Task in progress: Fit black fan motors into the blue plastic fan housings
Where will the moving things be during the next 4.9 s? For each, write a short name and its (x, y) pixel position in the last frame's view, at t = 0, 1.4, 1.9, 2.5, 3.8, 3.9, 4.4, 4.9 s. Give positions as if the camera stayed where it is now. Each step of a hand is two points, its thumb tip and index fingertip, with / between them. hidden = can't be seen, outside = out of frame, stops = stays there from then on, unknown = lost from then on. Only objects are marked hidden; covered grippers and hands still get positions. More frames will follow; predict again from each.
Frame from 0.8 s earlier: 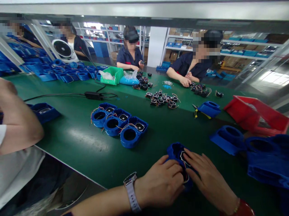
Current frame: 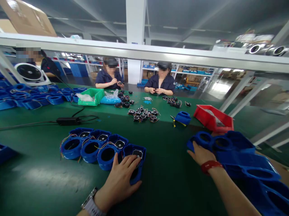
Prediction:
blue plastic fan housing: (133, 162) (99, 142) stops
blue plastic fan housing: (201, 142) hidden (146, 181) (152, 178) (130, 151) (129, 151) (120, 146) (120, 144)
blue plastic fan housing: hidden hidden (242, 169) (242, 169) (158, 157) (152, 160) (145, 150) (145, 150)
black fan motor with wires: (137, 154) (106, 135) stops
black fan motor with wires: hidden (158, 129) (159, 155) (158, 166) (134, 144) (133, 144) (124, 140) (124, 138)
black fan motor with wires: hidden hidden hidden hidden hidden hidden (155, 111) (160, 118)
right hand: (188, 149)/(192, 141) (159, 131)/(159, 124) (160, 160)/(157, 149) (158, 171)/(155, 164) (165, 154)/(168, 149) (156, 155)/(162, 147) (155, 118)/(156, 112) (158, 122)/(159, 124)

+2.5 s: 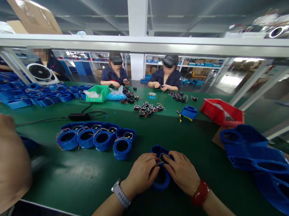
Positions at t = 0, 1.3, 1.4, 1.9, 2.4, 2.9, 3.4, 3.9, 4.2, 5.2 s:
blue fan housing with motor: (89, 134) (89, 134) (89, 134) (89, 134) (89, 134) (89, 134) (89, 134) (89, 134) (89, 134) (63, 137)
blue fan housing with motor: (105, 137) (105, 137) (105, 137) (105, 137) (105, 137) (105, 137) (105, 137) (105, 137) (105, 137) (84, 136)
blue plastic fan housing: (160, 167) (138, 144) (137, 143) (128, 139) (128, 137) (126, 141) stops
blue plastic fan housing: (257, 161) (165, 150) (159, 152) (151, 143) (151, 143) (151, 147) (150, 149) (152, 150) (152, 150) (143, 151)
black fan motor with wires: (165, 158) (142, 138) (140, 138) (131, 134) (132, 132) (130, 134) stops
black fan motor with wires: hidden hidden hidden (160, 106) (165, 113) (169, 129) (156, 131) (153, 139) (154, 141) (148, 141)
left hand: (159, 168)/(160, 167) (145, 156)/(145, 142) (143, 155)/(143, 141) (136, 148)/(134, 137) (131, 145)/(133, 136) (155, 141)/(155, 129) (151, 138)/(151, 143) (150, 151)/(150, 150) (150, 152)/(150, 151) (85, 145)/(81, 144)
right hand: (165, 162)/(162, 156) (172, 147)/(175, 143) (163, 148)/(168, 140) (161, 113)/(161, 107) (164, 117)/(164, 119) (167, 133)/(171, 133) (157, 135)/(154, 131) (154, 142)/(151, 140) (153, 149)/(151, 142) (143, 149)/(143, 142)

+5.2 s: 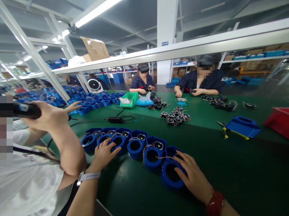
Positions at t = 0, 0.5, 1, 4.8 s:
blue fan housing with motor: (105, 138) (89, 137) stops
blue plastic fan housing: (173, 167) (171, 167) (182, 173) (170, 165)
blue plastic fan housing: hidden hidden outside (205, 188)
black fan motor with wires: (180, 158) (182, 162) (184, 163) (177, 161)
left hand: (119, 147)/(116, 145) (150, 164)/(149, 148) (184, 198)/(188, 178) outside/(216, 189)
right hand: (175, 166)/(173, 157) (208, 173)/(206, 156) outside (212, 145)/(204, 137)

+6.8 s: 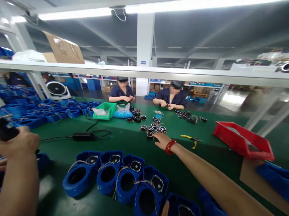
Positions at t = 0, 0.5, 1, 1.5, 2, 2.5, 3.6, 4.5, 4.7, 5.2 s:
blue plastic fan housing: hidden hidden outside outside outside outside outside (181, 201) (180, 197) (181, 198)
blue plastic fan housing: (211, 203) (211, 203) (211, 203) (211, 203) outside outside outside stops
black fan motor with wires: hidden hidden (187, 215) outside outside outside (189, 197) (180, 187) stops
black fan motor with wires: (150, 134) (151, 139) (163, 150) (199, 170) (243, 211) (237, 212) (218, 209) stops
black fan motor with wires: hidden hidden hidden hidden hidden hidden hidden (170, 143) (168, 141) (189, 155)
right hand: (156, 143)/(152, 135) (156, 141)/(149, 140) (167, 155)/(157, 147) (196, 176)/(190, 162) (239, 215)/(226, 197) (235, 213)/(221, 198) outside (199, 163)/(191, 152) (170, 148)/(169, 137) (191, 160)/(185, 154)

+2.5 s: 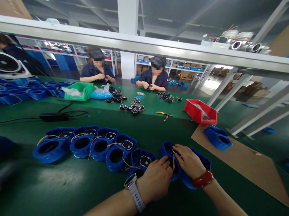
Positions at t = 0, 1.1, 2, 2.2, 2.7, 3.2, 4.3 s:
blue plastic fan housing: (141, 166) (145, 159) (142, 151) (142, 149) (143, 150) (141, 153) (141, 153)
blue plastic fan housing: (171, 160) (165, 159) stops
blue plastic fan housing: (195, 170) (193, 171) (185, 162) (185, 162) (185, 162) (185, 162) (188, 167)
black fan motor with wires: (145, 161) (150, 150) (146, 146) stops
black fan motor with wires: (178, 152) (168, 153) stops
black fan motor with wires: hidden hidden (142, 115) (142, 116) (157, 125) (189, 140) (198, 157)
left hand: (170, 177)/(172, 170) (150, 182)/(159, 158) (162, 180)/(158, 166) (159, 162)/(156, 162) (159, 168)/(161, 160) (182, 145)/(187, 133) (185, 170)/(188, 166)
right hand: (176, 153)/(172, 148) (187, 167)/(186, 153) (161, 128)/(157, 121) (144, 121)/(144, 113) (160, 129)/(156, 125) (189, 146)/(187, 138) (195, 160)/(191, 154)

